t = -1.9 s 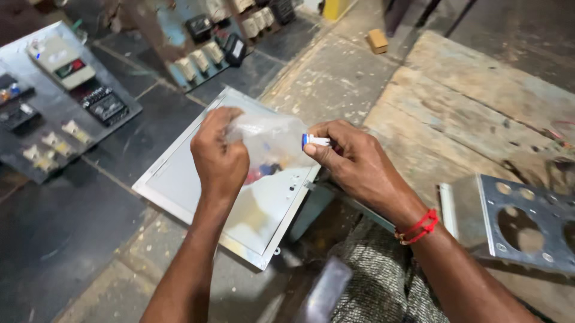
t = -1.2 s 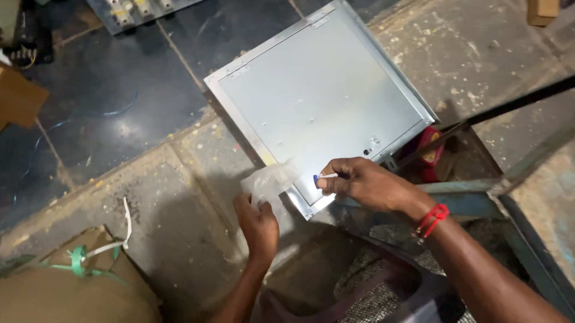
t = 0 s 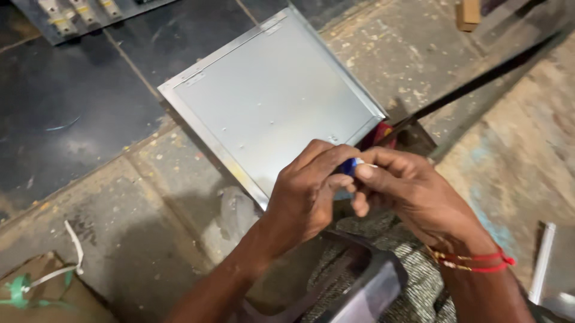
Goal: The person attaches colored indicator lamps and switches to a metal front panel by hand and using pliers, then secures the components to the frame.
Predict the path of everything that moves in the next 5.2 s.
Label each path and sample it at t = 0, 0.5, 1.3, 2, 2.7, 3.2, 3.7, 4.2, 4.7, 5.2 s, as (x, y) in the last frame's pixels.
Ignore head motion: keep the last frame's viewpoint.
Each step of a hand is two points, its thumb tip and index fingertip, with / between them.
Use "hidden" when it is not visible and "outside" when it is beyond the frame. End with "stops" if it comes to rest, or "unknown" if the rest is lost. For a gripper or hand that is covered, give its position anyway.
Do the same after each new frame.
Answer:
blue indicator lamp with white body: (354, 167) (514, 194) outside outside outside outside outside outside outside outside
left hand: (344, 175)/(361, 155) (480, 197)/(532, 187) outside outside outside outside outside outside outside outside
right hand: (366, 167)/(353, 176) (544, 196)/(505, 214) outside outside outside outside outside outside outside outside

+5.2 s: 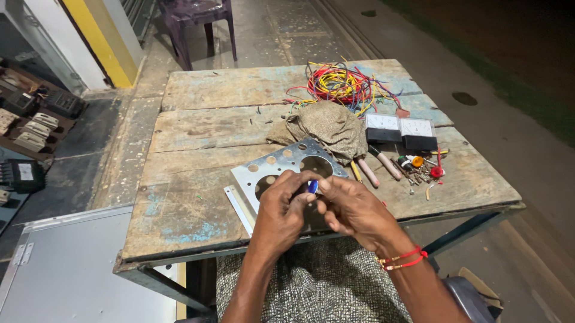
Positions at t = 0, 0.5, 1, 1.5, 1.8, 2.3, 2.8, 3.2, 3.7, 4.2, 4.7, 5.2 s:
blue indicator lamp with white body: (315, 187) (318, 182) (318, 186) (313, 188) (281, 180) (246, 174) (240, 182) (214, 178) (252, 196) (280, 188) (309, 185) (311, 194)
metal front panel with round holes: (284, 177) (284, 177) (284, 177) (284, 177) (284, 177) (291, 182) (296, 184) (287, 190) (268, 187) (264, 188) (273, 191) (273, 190)
left hand: (304, 194)/(322, 181) (313, 191)/(314, 174) (314, 195)/(321, 177) (309, 196)/(312, 177) (284, 187)/(285, 169) (246, 181)/(244, 168) (237, 187)/(241, 179) (212, 184)/(207, 168) (257, 203)/(250, 192) (279, 195)/(278, 179) (310, 193)/(308, 178) (310, 200)/(310, 181)
right hand: (326, 180)/(317, 195) (374, 179)/(381, 186) (376, 181)/(387, 192) (378, 192)/(388, 189) (382, 176)/(382, 167) (322, 203)/(320, 209) (321, 186)/(316, 176) (291, 149)/(277, 155) (257, 169)/(251, 160) (316, 160)/(310, 155) (333, 189)/(328, 184) (331, 195)/(328, 188)

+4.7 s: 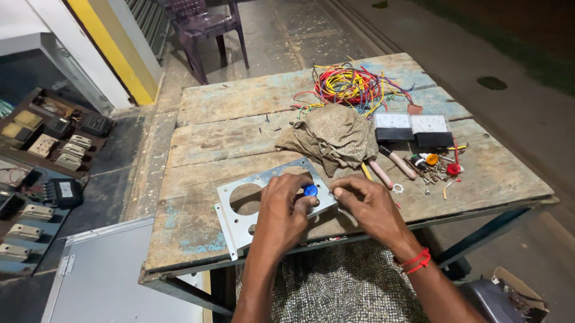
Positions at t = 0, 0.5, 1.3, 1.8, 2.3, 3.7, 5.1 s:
blue indicator lamp with white body: (311, 191) (314, 200) (325, 205) (326, 203) (326, 201) (292, 184) (333, 228)
metal front panel with round holes: (275, 199) (275, 199) (286, 189) (289, 187) (290, 187) (324, 209) (349, 266)
white plastic ring nut: (398, 188) (398, 188) (398, 188) (398, 188) (398, 188) (388, 179) (333, 228)
left hand: (312, 199)/(309, 185) (313, 206)/(312, 187) (323, 218)/(323, 182) (323, 221)/(326, 194) (328, 209)/(323, 191) (282, 191)/(285, 177) (320, 222)/(325, 225)
right hand: (337, 193)/(333, 188) (336, 199)/(333, 193) (338, 213)/(341, 191) (337, 212)/(339, 191) (339, 211)/(340, 192) (393, 190)/(391, 173) (337, 240)/(334, 217)

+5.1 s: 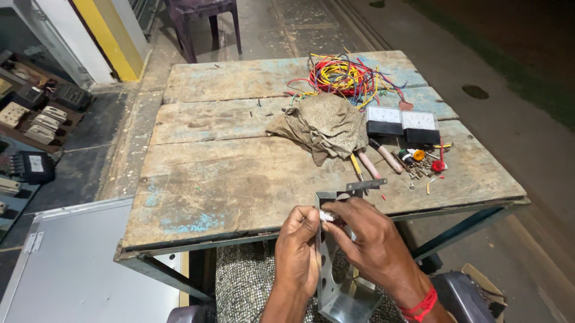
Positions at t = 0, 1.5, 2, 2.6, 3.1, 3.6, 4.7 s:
right hand: (329, 228)/(328, 206) (333, 229)/(340, 214) (336, 232)/(332, 209) (335, 231)/(334, 209) (336, 229)/(338, 211) (333, 230)/(333, 208) (331, 231)/(337, 206)

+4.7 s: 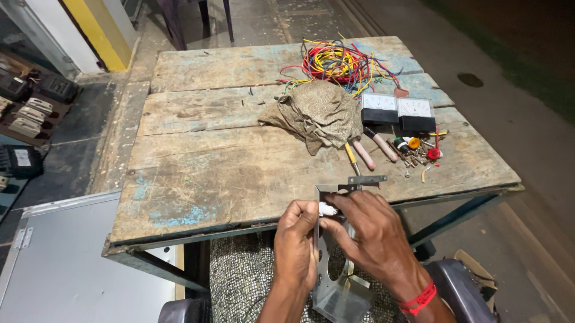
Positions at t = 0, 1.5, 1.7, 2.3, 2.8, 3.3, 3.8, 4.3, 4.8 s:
blue indicator lamp with white body: (326, 209) (325, 209) (326, 209) (324, 209) (322, 209) (321, 209) (324, 206) (305, 157) (291, 152)
metal front panel with round holes: (338, 249) (338, 251) (337, 249) (338, 249) (337, 249) (337, 249) (339, 248) (316, 201) (303, 197)
white plastic ring nut: (323, 209) (321, 209) (322, 208) (321, 208) (320, 209) (318, 209) (320, 206) (300, 157) (284, 153)
left hand: (311, 201)/(315, 208) (311, 201)/(318, 207) (310, 202)/(317, 208) (310, 201)/(317, 209) (306, 202)/(314, 206) (305, 202)/(314, 205) (305, 198)/(315, 201) (280, 148)/(290, 152) (267, 147)/(279, 151)
right hand: (326, 222)/(332, 196) (329, 220)/(328, 199) (326, 218)/(333, 202) (327, 218)/(326, 199) (325, 219)/(323, 198) (324, 221)/(321, 199) (327, 218)/(324, 196) (304, 172)/(307, 150) (287, 162)/(291, 146)

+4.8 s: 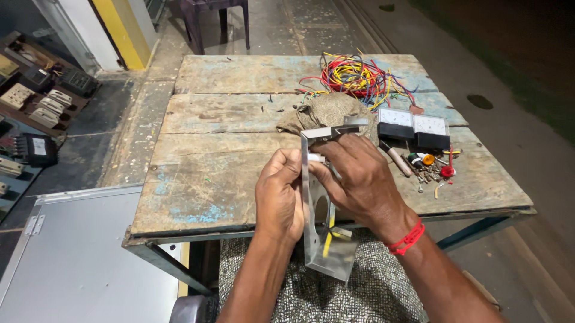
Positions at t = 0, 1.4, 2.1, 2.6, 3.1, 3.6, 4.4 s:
blue indicator lamp with white body: (314, 157) (310, 162) (307, 166) stops
metal front panel with round holes: (323, 201) (312, 205) stops
white plastic ring nut: (310, 157) (305, 162) (302, 166) stops
left hand: (292, 150)/(303, 156) (289, 156)/(294, 165) (285, 158)/(293, 166) (288, 159)/(294, 166) (286, 160)/(292, 168) (288, 159)/(292, 166) (298, 174)/(302, 155)
right hand: (312, 166)/(318, 151) (304, 169)/(308, 161) (305, 179)/(304, 153) (304, 176)/(307, 159) (301, 174)/(303, 158) (303, 175)/(306, 160) (307, 176)/(305, 157)

